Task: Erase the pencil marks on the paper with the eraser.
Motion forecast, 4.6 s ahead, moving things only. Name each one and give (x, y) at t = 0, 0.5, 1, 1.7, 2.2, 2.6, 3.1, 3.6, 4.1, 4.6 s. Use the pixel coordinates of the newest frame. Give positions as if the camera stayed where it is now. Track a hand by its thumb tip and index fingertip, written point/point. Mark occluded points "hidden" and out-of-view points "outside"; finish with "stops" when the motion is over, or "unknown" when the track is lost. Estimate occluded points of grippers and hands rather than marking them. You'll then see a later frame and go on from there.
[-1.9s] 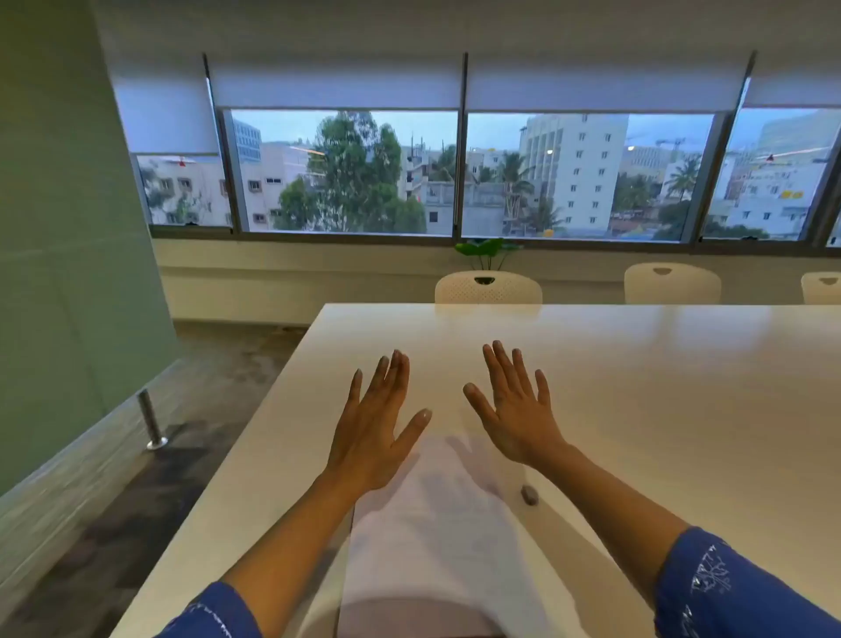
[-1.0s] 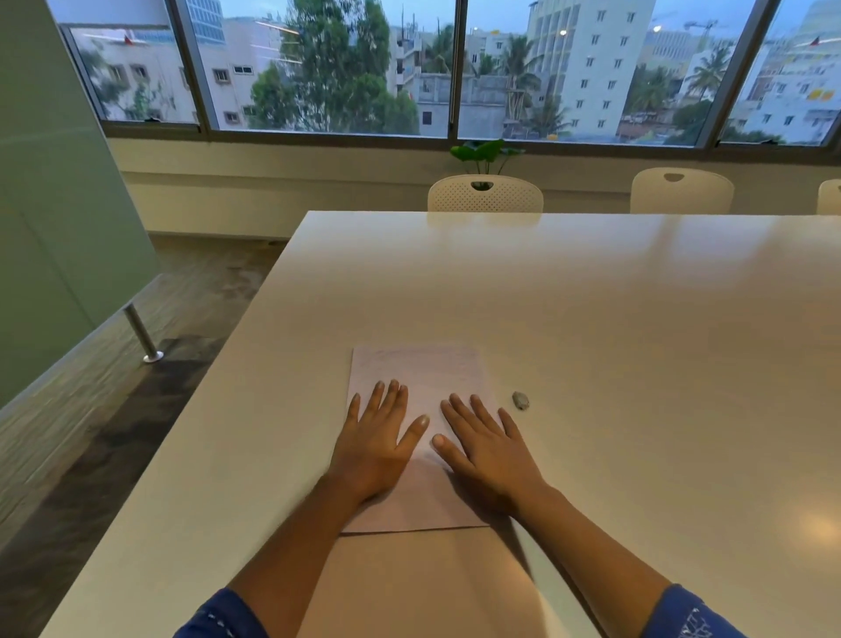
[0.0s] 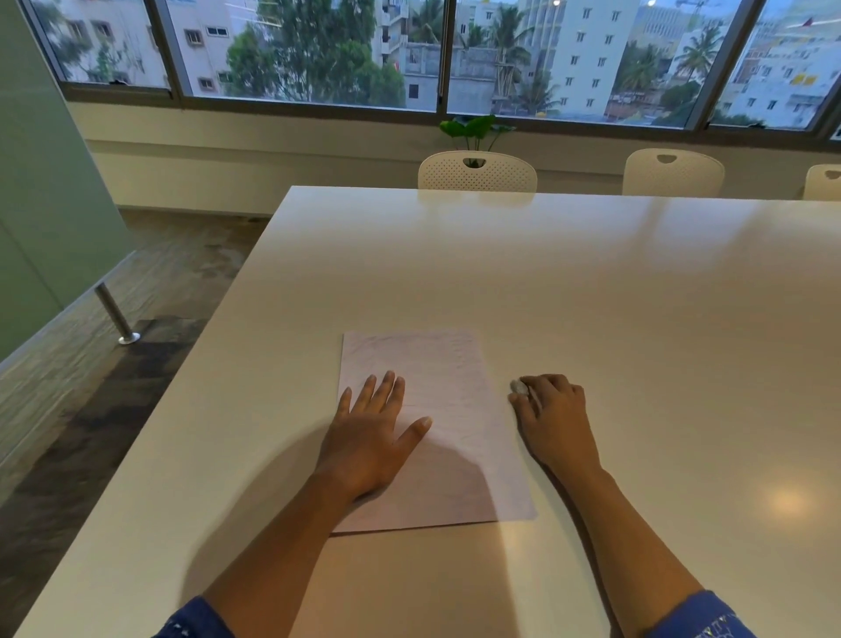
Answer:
small grey eraser: (519, 388) (498, 378) (457, 420) (465, 416) (478, 395) (468, 405) (464, 409) (447, 428) (425, 441) (416, 451)
left hand: (424, 417)/(401, 370) (425, 419)/(401, 371) (429, 423)/(401, 370) (435, 480)/(410, 378) stops
right hand: (518, 395)/(521, 384) (505, 380)/(501, 371) (456, 420)/(449, 405) (465, 413)/(461, 414) (477, 393)/(475, 394) (470, 400)/(474, 410) (469, 408)/(470, 421) (451, 427)/(453, 441) (429, 440)/(434, 455) (418, 447)/(423, 459)

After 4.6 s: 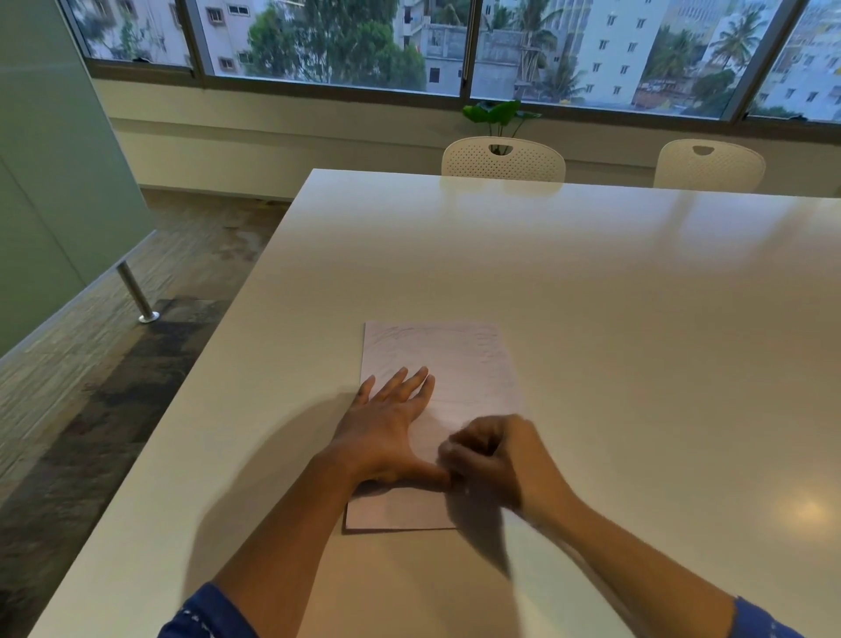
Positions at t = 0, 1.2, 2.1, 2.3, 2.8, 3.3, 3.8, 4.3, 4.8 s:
small grey eraser: (444, 450) (501, 392) (498, 390) (449, 432) (430, 452) (427, 453) (429, 446) (439, 432) (452, 418)
right hand: (445, 445)/(449, 458) (502, 386)/(502, 396) (498, 386)/(499, 397) (452, 433)/(449, 439) (433, 448)/(436, 454) (430, 454)/(432, 463) (430, 448)/(433, 453) (440, 430)/(443, 438) (455, 415)/(456, 419)

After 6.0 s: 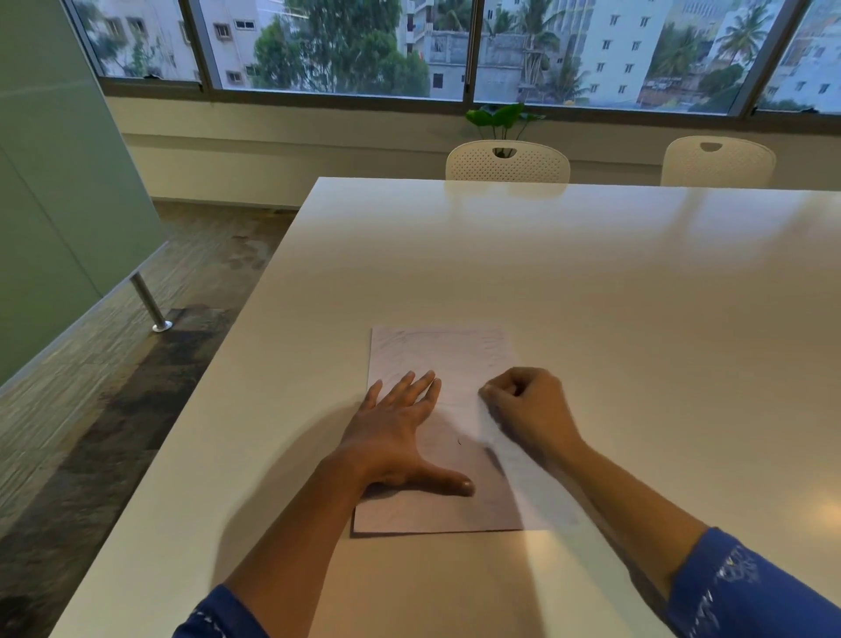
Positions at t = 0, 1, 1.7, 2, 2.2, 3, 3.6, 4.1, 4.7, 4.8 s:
small grey eraser: (484, 393) (475, 396) (447, 429) (440, 437) (456, 411) (438, 434) (431, 435) (445, 430) (511, 373) (514, 372)
left hand: (467, 484)/(440, 372) (467, 486)/(440, 373) (465, 484)/(440, 373) (463, 481)/(440, 372) (468, 485)/(440, 373) (464, 483)/(441, 373) (464, 481)/(443, 374) (467, 490)/(443, 378) (473, 463)/(442, 368) (463, 437)/(433, 358)
right hand: (486, 391)/(484, 398) (478, 396)/(475, 401) (449, 420)/(452, 428) (443, 428)/(444, 433) (459, 403)/(459, 412) (443, 428)/(443, 435) (432, 427)/(438, 435) (448, 422)/(452, 430) (516, 369)/(513, 374) (523, 368)/(518, 371)

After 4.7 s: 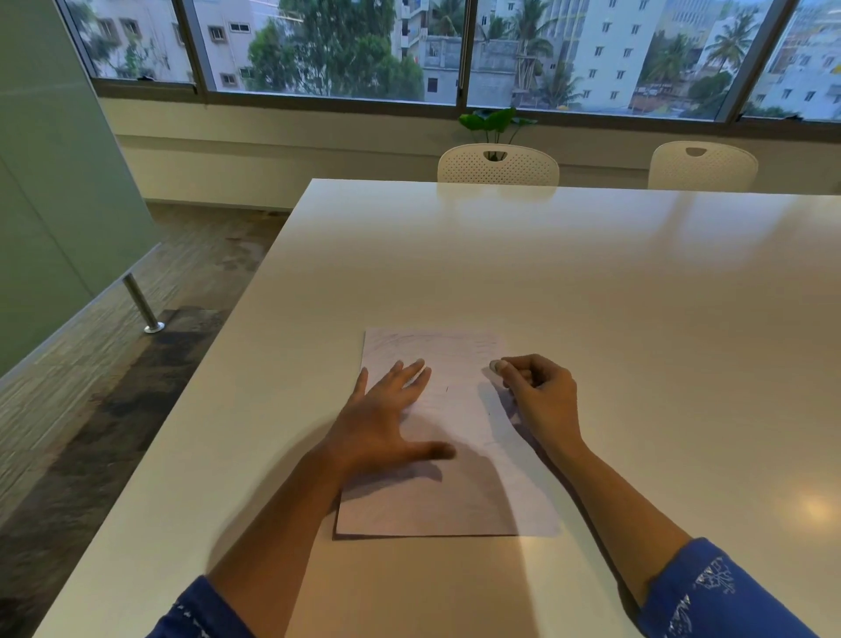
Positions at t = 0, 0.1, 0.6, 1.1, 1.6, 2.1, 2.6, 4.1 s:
small grey eraser: (495, 366) (499, 365) (510, 355) (472, 382) (445, 406) (428, 416) (428, 412) (479, 374)
left hand: (457, 450)/(429, 361) (448, 424)/(420, 351) (454, 390)/(439, 345) (470, 439)/(440, 353) (461, 440)/(440, 351) (460, 442)/(441, 353) (461, 442)/(441, 352) (467, 445)/(440, 353)
right hand: (501, 362)/(498, 366) (507, 361)/(502, 364) (523, 352)/(515, 352) (476, 377)/(469, 375) (444, 403)/(452, 413) (428, 410)/(438, 419) (427, 407)/(438, 415) (478, 368)/(484, 378)

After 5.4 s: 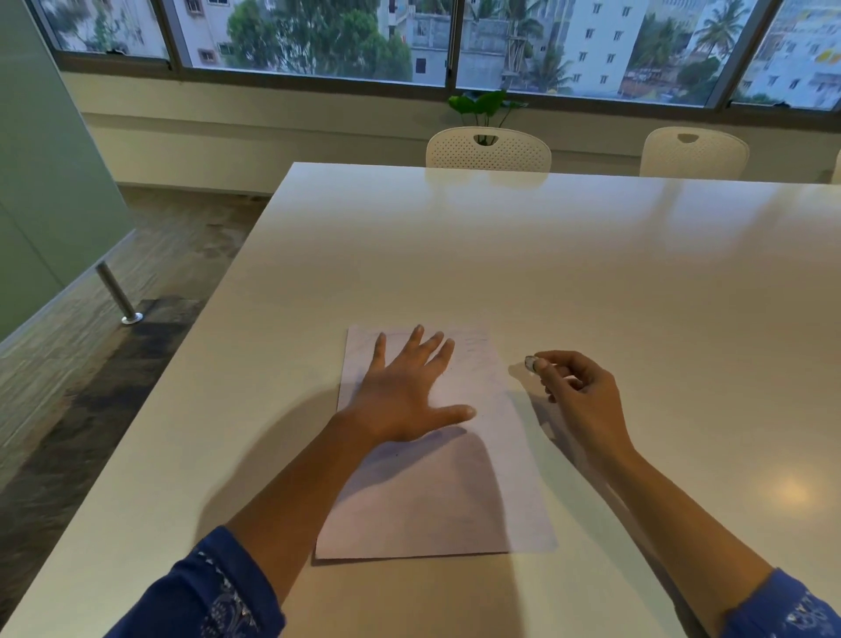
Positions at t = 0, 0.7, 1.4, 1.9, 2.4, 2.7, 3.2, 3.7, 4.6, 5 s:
small grey eraser: (532, 363) (499, 398) (491, 374) (479, 382) (500, 381) (505, 430) (496, 408) (489, 365) (488, 412) (481, 352)
left hand: (476, 405)/(451, 335) (512, 446)/(461, 347) stops
right hand: (538, 360)/(533, 358) (500, 397)/(491, 394) (498, 371)/(485, 368) (490, 382)/(472, 376) (510, 379)/(494, 378) (530, 430)/(498, 429) (520, 407)/(490, 405) (504, 366)/(487, 363) (507, 421)/(482, 413) (489, 351)/(480, 345)

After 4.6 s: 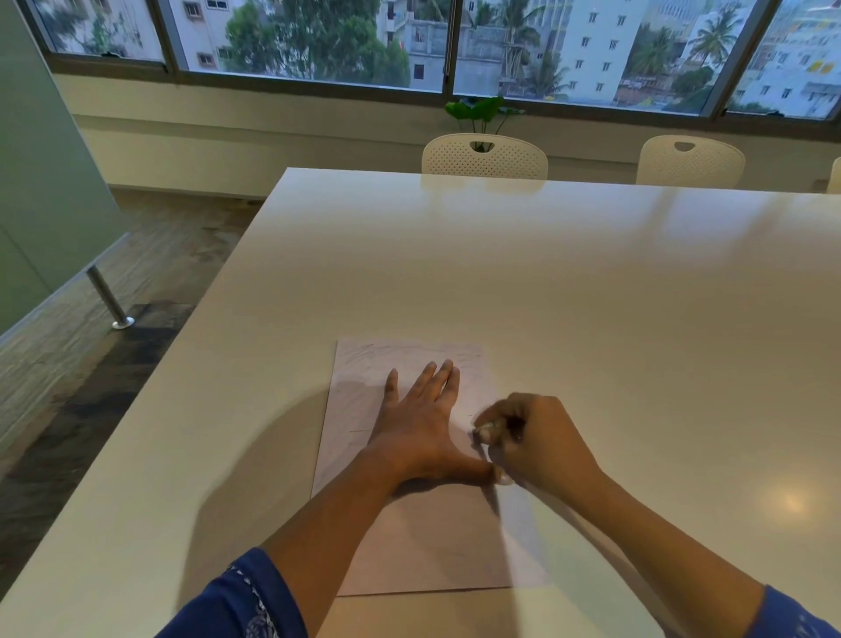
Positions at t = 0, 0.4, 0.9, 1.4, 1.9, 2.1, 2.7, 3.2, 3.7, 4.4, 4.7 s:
small grey eraser: (482, 433) (476, 368) (512, 353) (484, 383) (478, 407) (477, 416) (481, 390) (461, 410) (462, 396) (451, 406) (471, 377)
left hand: (504, 476)/(458, 364) (506, 474)/(458, 364) (502, 449)/(458, 363) (487, 448)/(451, 356) stops
right hand: (502, 442)/(476, 434) (484, 367)/(474, 360) (514, 347)/(508, 352) (486, 377)/(486, 377) (478, 402)/(481, 404) (473, 414)/(482, 422) (475, 385)/(487, 398) (460, 408)/(476, 421) (460, 393)/(471, 402) (450, 402)/(464, 411) (466, 372)/(477, 383)

